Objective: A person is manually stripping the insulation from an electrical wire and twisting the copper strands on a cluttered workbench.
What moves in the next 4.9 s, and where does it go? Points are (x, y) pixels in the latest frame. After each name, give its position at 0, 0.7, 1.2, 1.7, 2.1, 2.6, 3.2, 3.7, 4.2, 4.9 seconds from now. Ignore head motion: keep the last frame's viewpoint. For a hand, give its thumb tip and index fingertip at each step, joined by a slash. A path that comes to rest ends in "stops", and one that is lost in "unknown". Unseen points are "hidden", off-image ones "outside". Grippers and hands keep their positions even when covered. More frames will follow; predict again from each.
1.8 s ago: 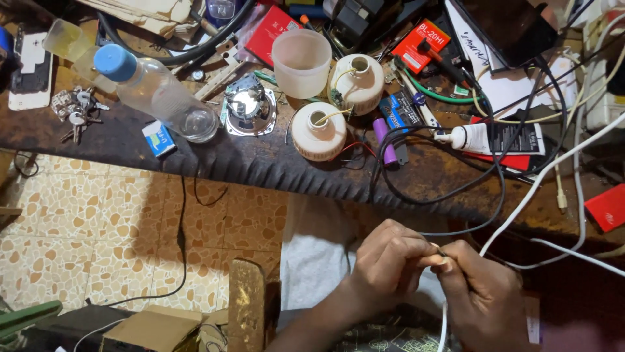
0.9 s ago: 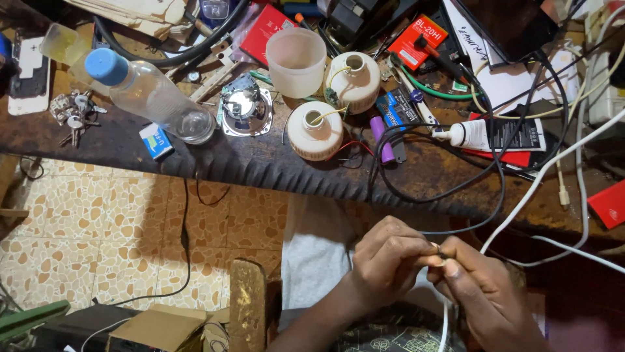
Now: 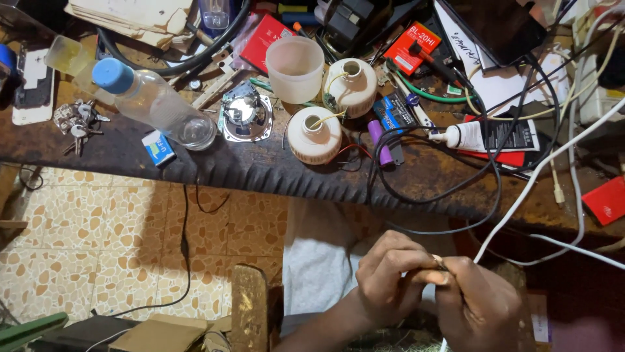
thin pale electrical wire: (436, 258) (437, 252) (434, 254) (435, 261) (440, 256) (438, 248) (421, 249) (425, 255) (432, 262) (430, 256)
small black tweezers: (442, 265) (445, 260) (442, 262) (444, 267) (449, 265) (446, 256) (432, 255) (430, 260) (438, 268) (439, 263)
left hand: (435, 269)/(431, 260) (427, 255)/(432, 250) (430, 262)/(430, 255) (431, 268)/(430, 265) (431, 261)/(435, 255) (433, 253)/(433, 248) (414, 249)/(419, 249) (425, 246)/(418, 259) (428, 260)/(430, 266) (423, 254)/(427, 261)
right hand: (444, 270)/(435, 273) (449, 262)/(431, 283) (447, 268)/(439, 295) (444, 274)/(433, 271) (455, 272)/(435, 289) (450, 263)/(431, 282) (436, 262)/(430, 270) (435, 263)/(433, 263) (437, 273)/(438, 267) (440, 272)/(433, 267)

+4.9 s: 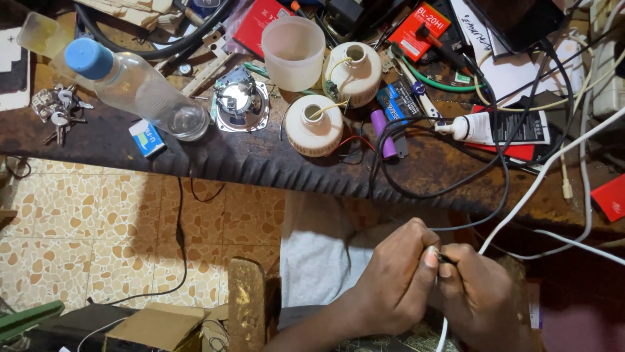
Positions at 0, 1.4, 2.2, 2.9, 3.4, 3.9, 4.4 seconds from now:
thin pale electrical wire: (436, 252) (436, 246) (437, 247) (442, 258) (442, 253) (433, 249) (444, 269)
small black tweezers: (444, 258) (444, 254) (444, 253) (447, 264) (452, 261) (453, 269) (457, 273)
left hand: (433, 253)/(435, 259) (432, 241)/(436, 254) (431, 254)/(435, 250) (433, 263)/(439, 259) (436, 249)/(438, 252) (430, 244)/(434, 261) (439, 257)/(437, 278)
right hand: (446, 268)/(437, 262) (448, 260)/(430, 269) (444, 261)/(431, 267) (448, 270)/(441, 290) (456, 265)/(439, 282) (460, 282)/(442, 283) (463, 287)/(452, 270)

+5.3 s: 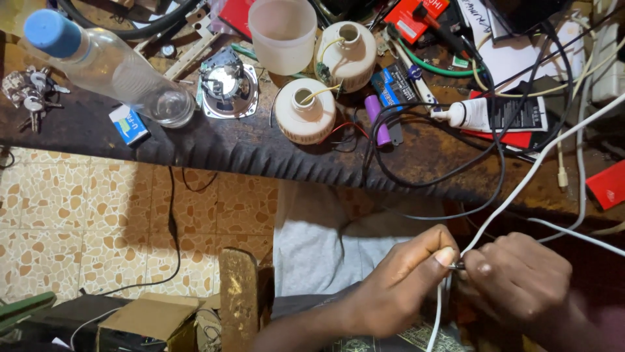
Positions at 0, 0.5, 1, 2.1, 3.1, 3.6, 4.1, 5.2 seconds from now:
thin pale electrical wire: (451, 264) (457, 258) (461, 252) (459, 249) (435, 221) (439, 220) (441, 225) (438, 234)
small black tweezers: (459, 266) (464, 260) (468, 255) (479, 254) (444, 226) (448, 217) (448, 220) (444, 231)
left hand: (451, 252)/(443, 274) (457, 246)/(453, 271) (461, 238)/(457, 262) (452, 248)/(454, 251) (434, 232)/(430, 229) (439, 231)/(432, 230) (443, 240)/(434, 237) (437, 250)/(435, 243)
right hand: (457, 277)/(466, 264) (468, 268)/(472, 264) (471, 264)/(477, 259) (483, 269)/(466, 256) (448, 238)/(429, 242) (454, 231)/(447, 236) (453, 236)/(444, 241) (452, 245)/(449, 253)

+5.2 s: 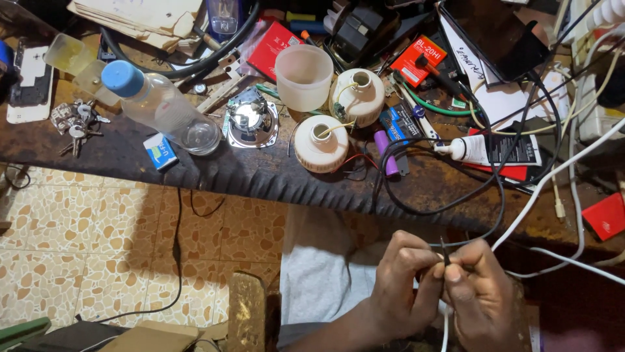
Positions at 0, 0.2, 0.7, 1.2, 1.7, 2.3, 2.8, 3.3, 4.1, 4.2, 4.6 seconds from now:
small black tweezers: (445, 254) (447, 262) (451, 264) (447, 255) (445, 252) (445, 247) (443, 248) (448, 254) (447, 254) (446, 254) (464, 259)
left hand: (439, 268)/(436, 262) (437, 267)/(438, 268) (441, 264)/(430, 274) (436, 250)/(432, 261) (430, 246)/(431, 255) (428, 246)/(431, 250) (423, 252)/(432, 248) (425, 257)/(444, 230) (417, 256)/(433, 246) (418, 256)/(429, 252) (416, 246)/(431, 246)
right hand: (452, 267)/(450, 275) (453, 273)/(453, 284) (462, 276)/(456, 286) (455, 266)/(448, 269) (456, 261)/(445, 270) (450, 255)/(449, 268) (449, 256)/(440, 266) (452, 263)/(438, 262) (450, 261)/(434, 260) (450, 261)/(433, 255) (469, 266)/(456, 251)

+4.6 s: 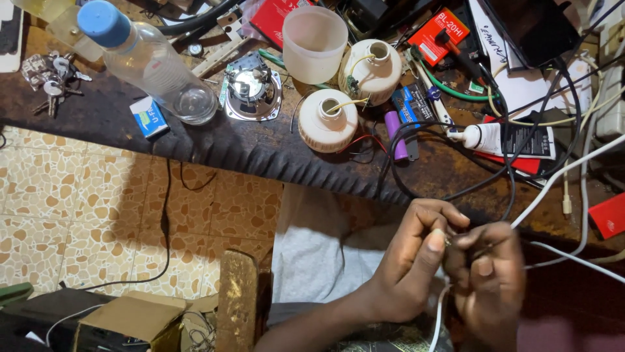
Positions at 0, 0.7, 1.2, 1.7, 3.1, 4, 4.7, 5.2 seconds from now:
thin pale electrical wire: (447, 240) (453, 226) (454, 234) (449, 248) (435, 241) (443, 246) stops
small black tweezers: (478, 252) (494, 236) (479, 249) (496, 261) (437, 246) (444, 247) (446, 245) (450, 247)
left hand: (435, 238)/(448, 238) (453, 244)/(465, 235) (445, 241)/(447, 249) (449, 256)/(440, 253) (438, 247)/(436, 249) (447, 260)/(450, 252) (443, 244)/(442, 247) (444, 251)/(446, 249)
right hand: (486, 261)/(468, 244) (463, 238)/(457, 231) (447, 257)/(458, 244) (445, 260)/(449, 249) (441, 258)/(430, 242) (447, 260)/(433, 259) (449, 252)/(436, 263) (454, 256)/(439, 267)

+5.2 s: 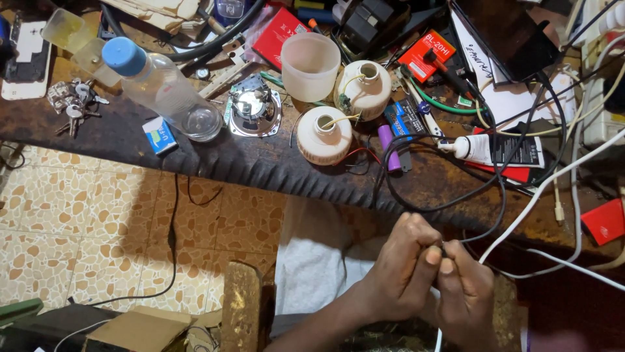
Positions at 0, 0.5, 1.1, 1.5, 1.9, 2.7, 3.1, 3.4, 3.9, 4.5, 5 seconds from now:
thin pale electrical wire: (438, 248) (443, 262) (437, 256) (434, 254) (436, 249) (433, 246) (434, 241) (438, 242) stops
left hand: (433, 254)/(437, 253) (442, 262)/(443, 264) (435, 254)/(433, 260) (431, 254)/(433, 252) (435, 249)/(435, 251) (429, 246)/(428, 249) (432, 241)/(430, 244) (437, 241)/(434, 247) stops
right hand: (448, 261)/(435, 273) (450, 273)/(427, 273) (448, 270)/(429, 297) (446, 271)/(426, 292) (443, 264)/(430, 281) (442, 261)/(428, 282) (439, 257)/(429, 275) (445, 254)/(440, 279) (444, 256)/(438, 276) (442, 259)/(436, 268) (441, 253)/(433, 274)

